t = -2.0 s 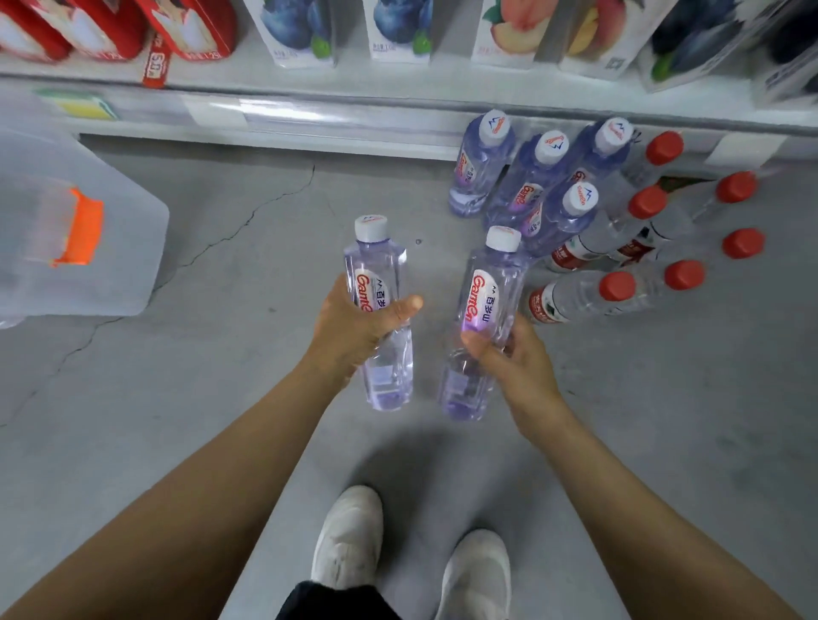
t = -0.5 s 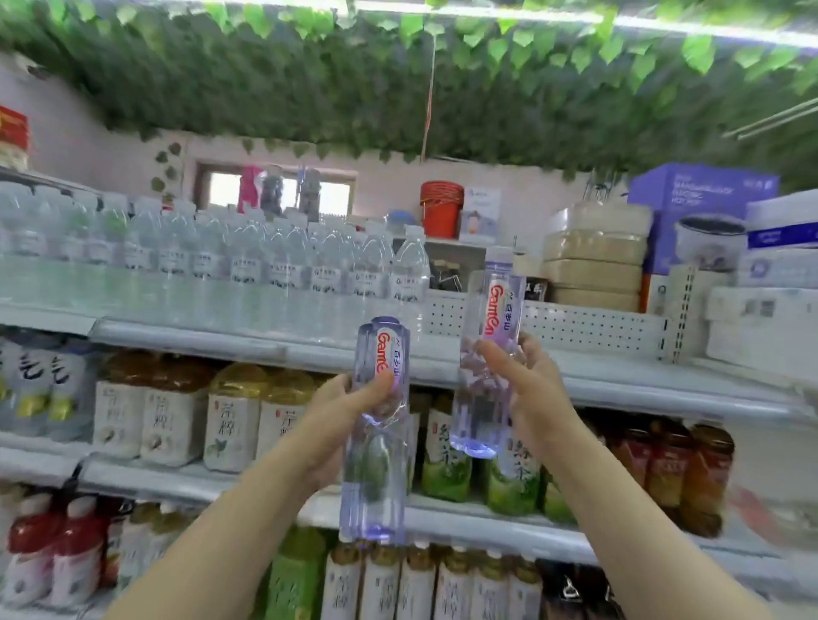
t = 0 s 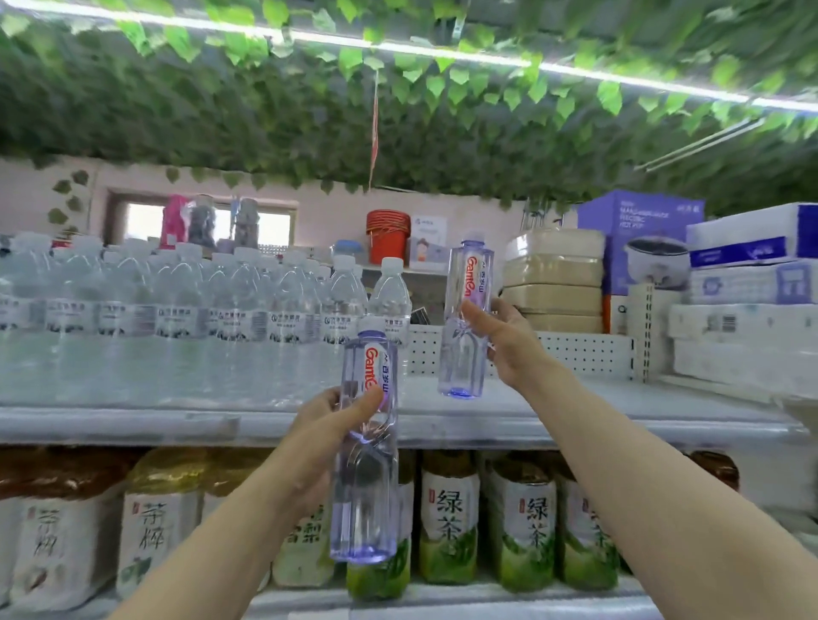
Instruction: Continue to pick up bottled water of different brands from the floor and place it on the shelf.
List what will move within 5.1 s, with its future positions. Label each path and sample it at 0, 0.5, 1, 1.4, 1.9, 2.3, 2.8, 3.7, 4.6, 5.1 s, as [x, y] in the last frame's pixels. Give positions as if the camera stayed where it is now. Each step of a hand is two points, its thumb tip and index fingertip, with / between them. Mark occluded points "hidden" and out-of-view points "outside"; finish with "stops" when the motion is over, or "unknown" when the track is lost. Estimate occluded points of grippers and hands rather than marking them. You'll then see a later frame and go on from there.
purple Ganten water bottle: [465, 317] [431, 335] [427, 333] [438, 332] stops
purple Ganten water bottle: [367, 445] [373, 425] [391, 410] [435, 384] [512, 328] [514, 320] [484, 332] [466, 337] stops
left hand: [391, 389]/[384, 396] [386, 374]/[386, 380] [405, 366]/[398, 366] [447, 340]/[435, 341] [530, 291]/[518, 293] [530, 286]/[495, 244] [505, 300]/[494, 251] [477, 306]/[468, 260] [487, 396]/[472, 330] outside/[499, 591]
right hand: [458, 306]/[467, 299] [424, 323]/[435, 316] [422, 324]/[434, 316] [463, 303]/[461, 304] [512, 342]/[498, 334] [511, 335]/[505, 328] [477, 347]/[475, 338] [458, 354]/[457, 344] [573, 390]/[583, 327] outside/[678, 570]

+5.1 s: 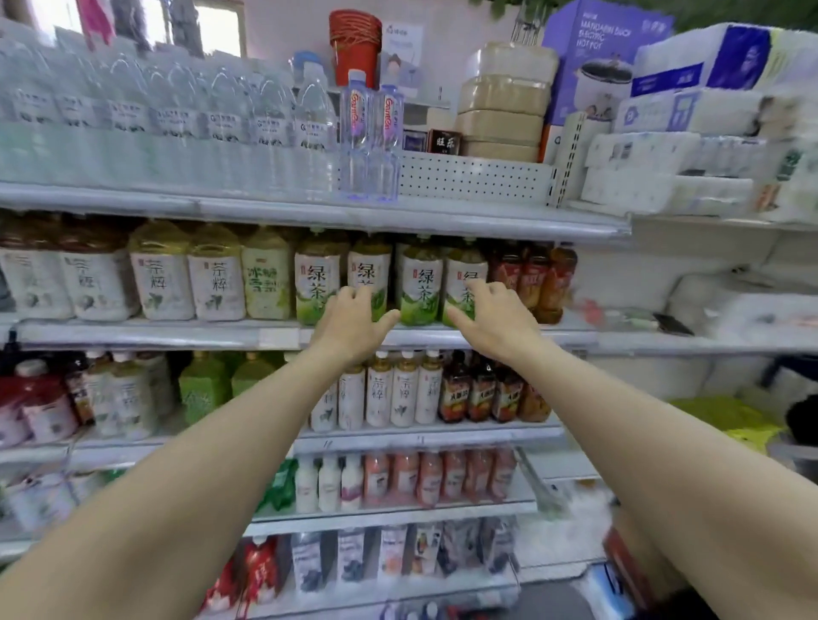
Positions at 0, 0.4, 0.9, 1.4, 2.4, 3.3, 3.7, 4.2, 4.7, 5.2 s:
purple Ganten water bottle: hidden [392, 618] [392, 618] [392, 618] outside outside outside outside outside [343, 564]
purple Ganten water bottle: hidden outside outside outside outside outside outside outside outside [397, 547]
left hand: [396, 309]/[369, 293] [445, 365]/[421, 354] [412, 480]/[391, 472] [385, 609]/[366, 605] outside outside outside outside outside [348, 520]/[349, 527]
right hand: [449, 305]/[469, 282] [492, 365]/[505, 345] [463, 484]/[471, 462] [432, 616]/[442, 603] outside outside outside outside outside [389, 552]/[385, 554]

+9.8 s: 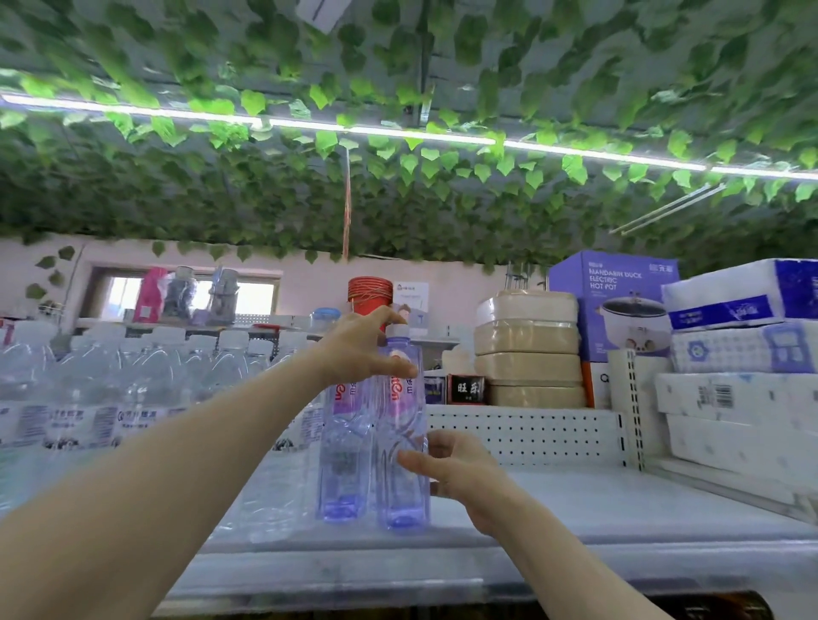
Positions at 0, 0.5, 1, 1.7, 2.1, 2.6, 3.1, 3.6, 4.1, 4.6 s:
left hand: [422, 374]/[404, 324] [410, 384]/[405, 326] [414, 384]/[402, 325] [392, 438]/[363, 359] outside/[281, 589] unknown
right hand: [395, 456]/[399, 450] [389, 457]/[394, 448] [392, 456]/[392, 451] [442, 456]/[461, 402] outside/[544, 521] unknown

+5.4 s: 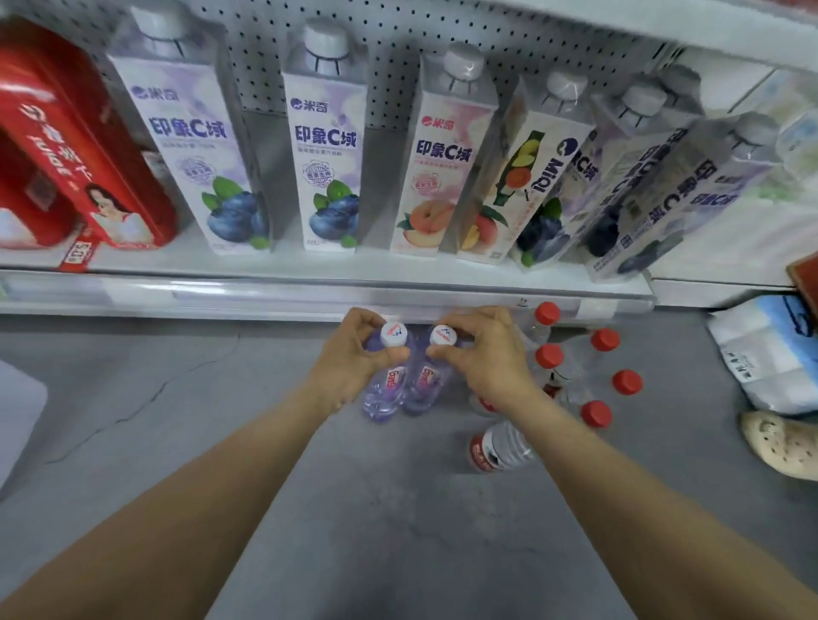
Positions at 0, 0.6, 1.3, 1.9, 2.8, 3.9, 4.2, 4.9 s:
purple Ganten water bottle: [387, 372] [358, 388] [354, 384] [361, 481] hidden hidden hidden hidden
purple Ganten water bottle: [429, 369] [413, 376] [409, 382] [427, 464] hidden hidden hidden hidden
left hand: [412, 354]/[384, 330] [368, 390]/[359, 361] [372, 399]/[353, 368] [369, 430]/[376, 450] unknown
right hand: [431, 351]/[437, 332] [392, 396]/[417, 337] [387, 412]/[407, 372] [420, 467]/[411, 462] unknown

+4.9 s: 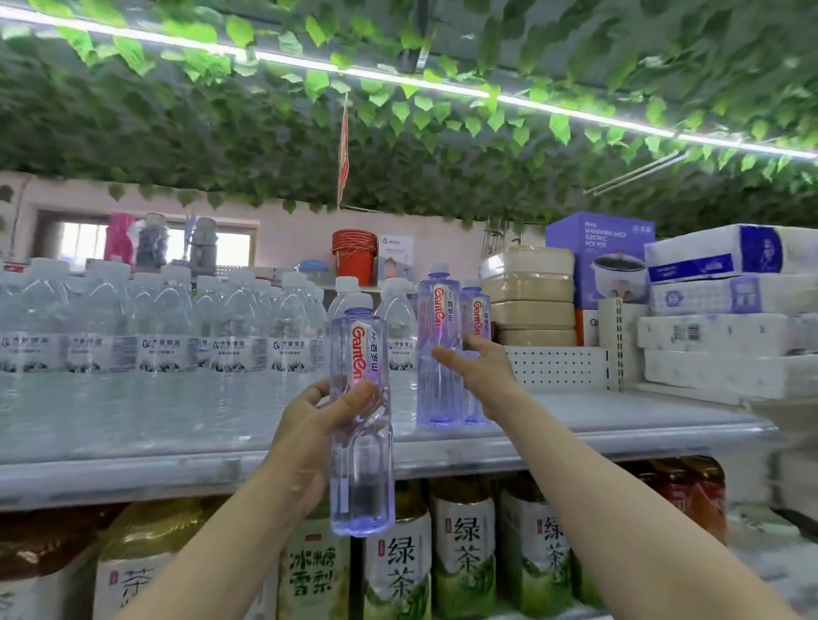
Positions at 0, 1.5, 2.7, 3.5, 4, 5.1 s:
purple Ganten water bottle: [360, 417] [514, 358] [490, 346] [484, 349] [483, 355] [542, 357]
purple Ganten water bottle: [438, 348] [469, 348] stops
left hand: [373, 393]/[365, 381] [535, 338]/[491, 322] [502, 320]/[492, 257] [496, 316]/[481, 258] [495, 326]/[480, 266] [542, 390]/[493, 359]
right hand: [428, 343]/[446, 328] [512, 388]/[503, 373] [482, 374]/[482, 365] [481, 376]/[481, 363] [479, 385]/[477, 374] [585, 395]/[578, 351]

